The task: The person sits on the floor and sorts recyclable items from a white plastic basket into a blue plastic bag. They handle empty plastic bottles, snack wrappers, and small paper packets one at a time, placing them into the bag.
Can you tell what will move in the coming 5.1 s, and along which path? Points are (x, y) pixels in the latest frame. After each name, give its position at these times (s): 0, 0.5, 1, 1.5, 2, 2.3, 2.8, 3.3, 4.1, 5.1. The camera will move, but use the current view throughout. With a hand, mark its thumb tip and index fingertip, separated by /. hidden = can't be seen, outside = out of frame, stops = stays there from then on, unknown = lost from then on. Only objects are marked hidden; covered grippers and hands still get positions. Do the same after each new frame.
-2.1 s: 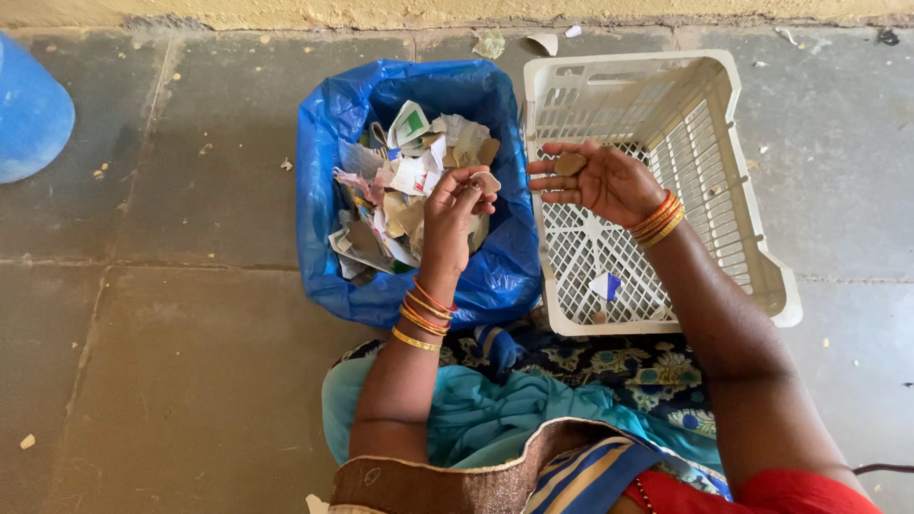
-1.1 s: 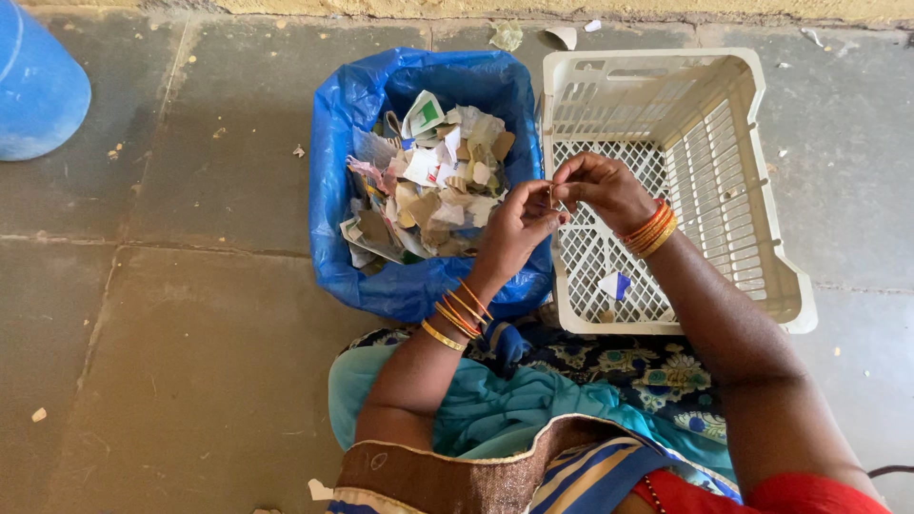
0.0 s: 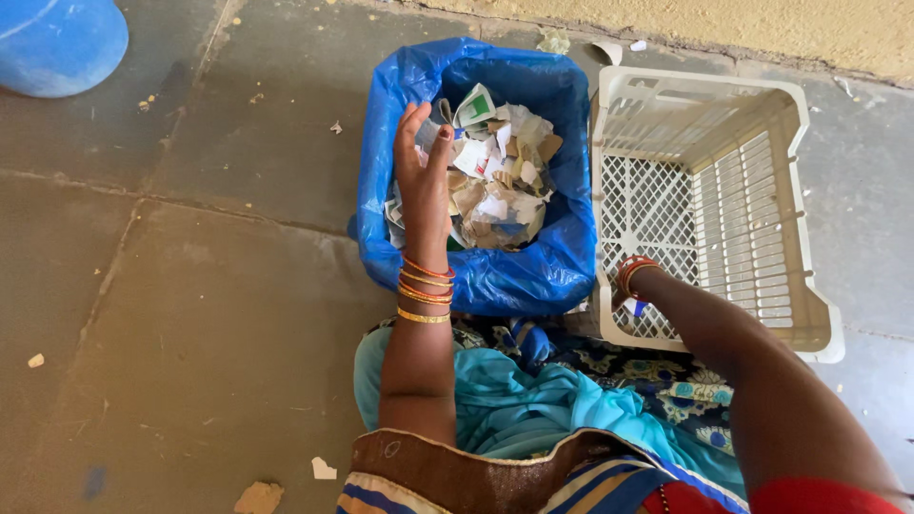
blue and white paper scrap: (637, 306) hidden hidden hidden hidden hidden (667, 173) (683, 150) (656, 152) (644, 154)
left hand: (447, 132)/(428, 106) (455, 134)/(441, 111) (459, 135)/(450, 113) (458, 136)/(451, 116) (463, 137)/(457, 116) (463, 140)/(457, 119) (493, 145)/(491, 128) (561, 177)/(561, 164) (585, 191)/(582, 160) (510, 147)/(502, 116)
right hand: (618, 310)/(629, 291) (626, 311)/(629, 293) (615, 326)/(618, 313) (606, 335)/(608, 326) (615, 334)/(616, 327) (616, 334)/(616, 328) (644, 184)/(640, 181) (663, 155)/(661, 142) (636, 158)/(624, 155) (665, 130)/(629, 132)

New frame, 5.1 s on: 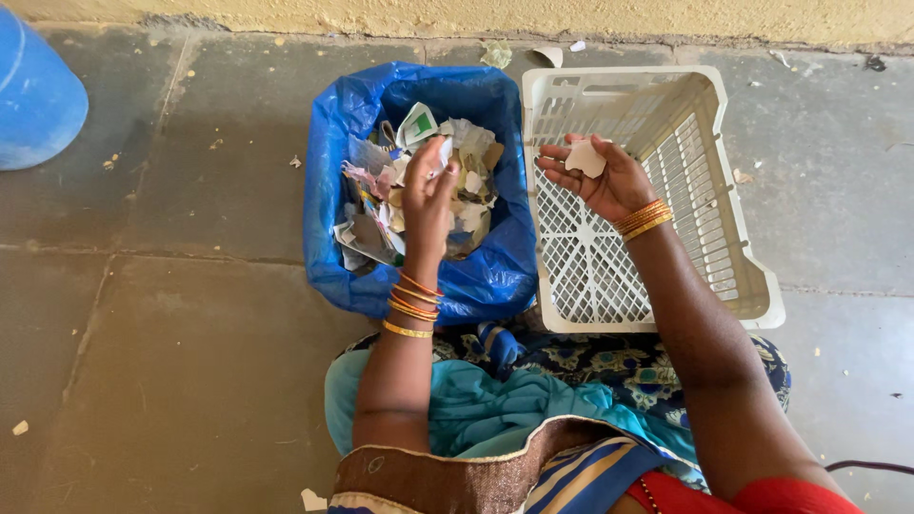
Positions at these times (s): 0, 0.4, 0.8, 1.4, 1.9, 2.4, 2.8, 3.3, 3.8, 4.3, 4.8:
blue plastic bag: (420, 194) (420, 194) (420, 194) (420, 194) (420, 194) (426, 199) (430, 189) (418, 195) (421, 170) (422, 174) (433, 175)
blue and white paper scrap: (584, 158) (589, 141) (532, 192) (426, 149) (426, 149) (426, 149) (426, 149) (426, 149) (426, 149) hidden hidden
pile of paper scraps and wrappers: (414, 188) (414, 188) (414, 188) (414, 188) (414, 188) (414, 188) (414, 188) (414, 188) (414, 188) (422, 155) (433, 162)
left hand: (453, 168)/(441, 139) (446, 167)/(446, 150) (530, 204)/(530, 185) (425, 161)/(379, 128) (284, 203)/(250, 196) (308, 235)/(330, 246) (324, 247)/(336, 249) (303, 256)/(312, 254) (281, 173)/(264, 160) (350, 170)/(321, 146) (326, 149)/(319, 146)
right hand: (599, 134)/(567, 139) (585, 150)/(585, 139) (541, 202)/(538, 183) (559, 244)/(557, 217) (582, 310)/(585, 284) (533, 297)/(530, 290) (536, 272)/(529, 270) (527, 276)/(524, 274) (562, 169)/(545, 168) (477, 121)/(487, 136) (519, 99)/(518, 104)

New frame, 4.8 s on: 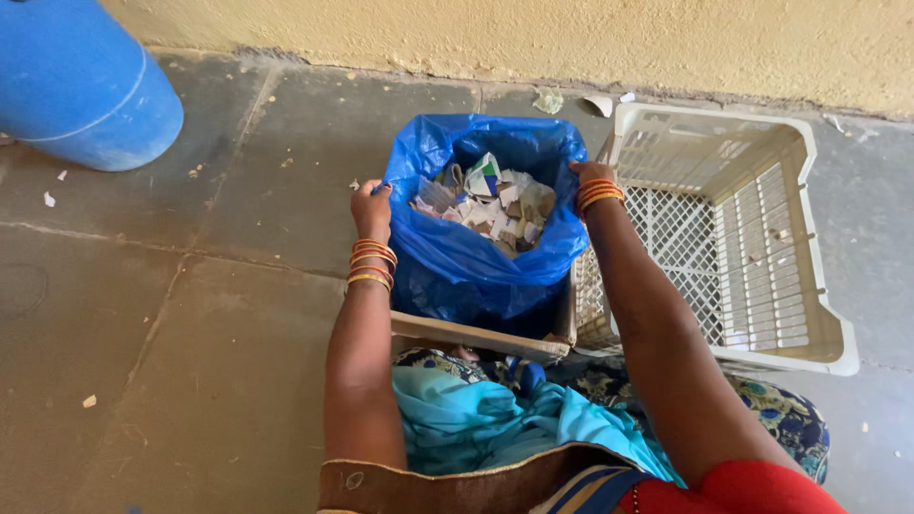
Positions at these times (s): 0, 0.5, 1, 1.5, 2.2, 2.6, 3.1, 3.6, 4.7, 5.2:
blue plastic bag: (483, 214) (479, 228) (479, 217) (496, 160) (596, 82) (700, 99) (748, 184) (736, 268) (877, 242) (808, 228)
open cardboard box: (483, 271) (483, 271) (483, 271) (486, 262) (496, 245) (512, 257) stops
pile of paper scraps and wrappers: (486, 203) (475, 232) hidden hidden hidden hidden hidden hidden (744, 264) (744, 264)
left hand: (390, 182)/(384, 179) (415, 177)/(410, 170) (440, 202)/(397, 171) (422, 217)/(407, 211) (408, 246)/(400, 216) (472, 227)/(455, 205) (574, 196)/(602, 184) (805, 351)/(805, 340) (770, 247)/(789, 228) (713, 229)/(733, 215)
right hand: (573, 152)/(571, 156) (503, 161)/(499, 163) (479, 147)/(477, 142) (509, 30)/(507, 31) outside (704, 31)/(695, 38) (829, 145)/(820, 148) (784, 195)/(805, 184) unknown

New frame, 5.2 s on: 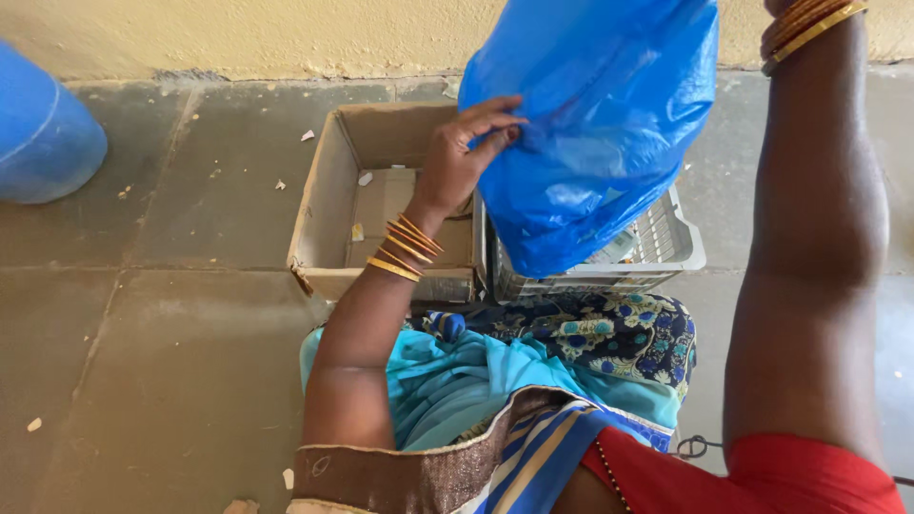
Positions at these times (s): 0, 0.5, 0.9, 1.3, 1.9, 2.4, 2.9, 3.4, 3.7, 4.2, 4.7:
blue plastic bag: (588, 128) (507, 147) (448, 146) (386, 128) (309, 200) (377, 132) (398, 180) (404, 209) (404, 211) (396, 203) (379, 219)
left hand: (515, 137)/(525, 122) (348, 151)/(353, 136) (346, 227)/(345, 216) (291, 235)/(257, 211) (161, 253)/(140, 255) (268, 211)/(252, 193) (243, 223)/(235, 217) (267, 219)/(267, 225) (273, 222)/(281, 227) (266, 251)/(231, 235) (274, 154)/(258, 153)

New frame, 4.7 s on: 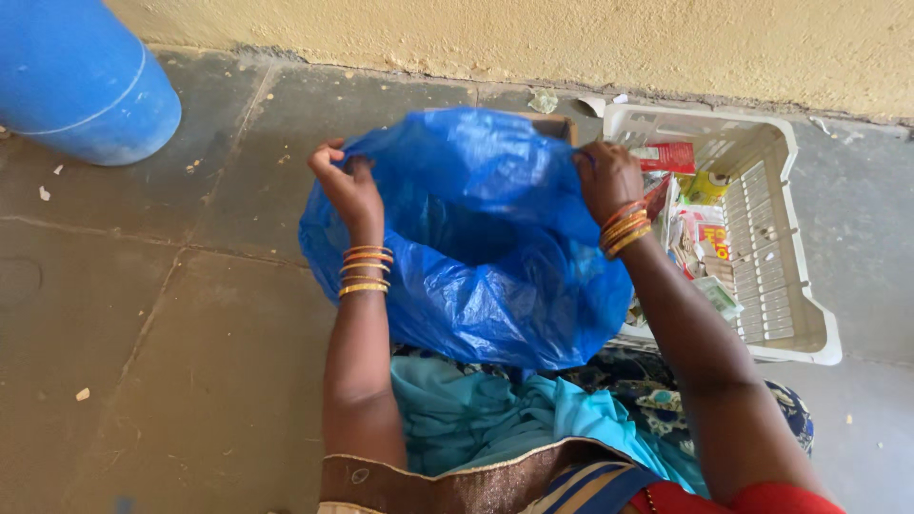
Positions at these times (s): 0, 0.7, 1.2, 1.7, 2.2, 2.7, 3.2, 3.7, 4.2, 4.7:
blue plastic bag: (466, 238) (469, 194) (471, 210) (481, 212) (483, 185) (497, 179) (504, 176) (508, 190) (525, 200) (533, 201)
left hand: (359, 155)/(343, 153) (419, 124)/(415, 107) (410, 102)/(410, 107) (386, 119)/(389, 144) (337, 266)/(352, 267) (397, 257)/(400, 270) (369, 270)/(374, 276) (395, 282)/(392, 297) (400, 261)/(402, 266) (417, 219)/(432, 227)
right hand: (575, 159)/(581, 155) (593, 85)/(597, 76) (574, 96)/(574, 116) (571, 123)/(549, 140) (576, 224)/(556, 214) (534, 253)/(519, 246) (539, 186)/(524, 178) (589, 242)/(569, 235) (603, 297)/(587, 290) (602, 304)/(581, 300)

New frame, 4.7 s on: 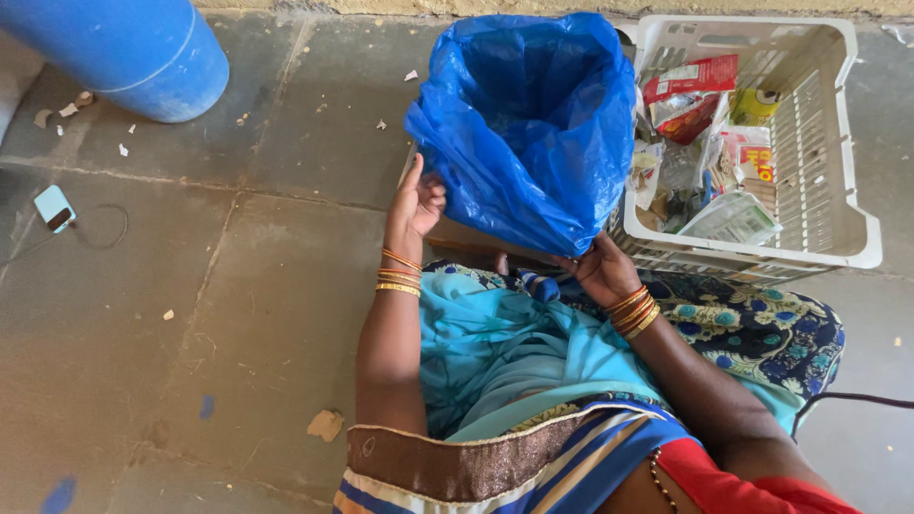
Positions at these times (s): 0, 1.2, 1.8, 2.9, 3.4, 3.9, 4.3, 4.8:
blue plastic bag: (526, 131) (488, 146) (491, 149) (494, 148) (493, 154) (476, 143) (492, 147) (485, 145)
left hand: (414, 157)/(430, 165) (393, 237)/(395, 233) (380, 227)/(388, 226) (409, 233)/(402, 228) (417, 258)/(409, 250) (518, 233)/(498, 199) (536, 253)/(524, 239) (548, 238)/(535, 228)
right hand: (599, 230)/(577, 227) (580, 239)/(573, 240) (555, 264)/(558, 260) (560, 250)/(566, 248) (561, 258)/(563, 252) (552, 238)/(564, 242) (623, 190)/(628, 189) (758, 105)/(755, 114)

